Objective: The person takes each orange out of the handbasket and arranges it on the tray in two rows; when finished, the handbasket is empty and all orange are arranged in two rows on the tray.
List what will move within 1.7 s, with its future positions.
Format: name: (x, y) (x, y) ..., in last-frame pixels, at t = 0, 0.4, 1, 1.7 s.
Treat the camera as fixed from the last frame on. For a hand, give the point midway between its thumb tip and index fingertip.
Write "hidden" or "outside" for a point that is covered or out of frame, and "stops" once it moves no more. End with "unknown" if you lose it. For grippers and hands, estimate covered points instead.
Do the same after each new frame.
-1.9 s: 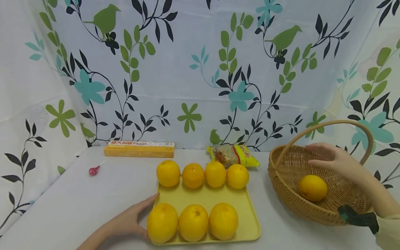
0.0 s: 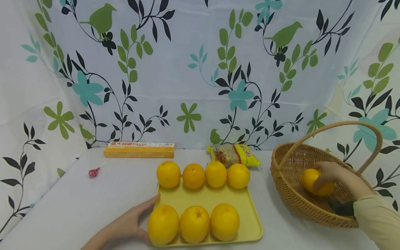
large yellow orange: hidden hidden (312, 163) (304, 183)

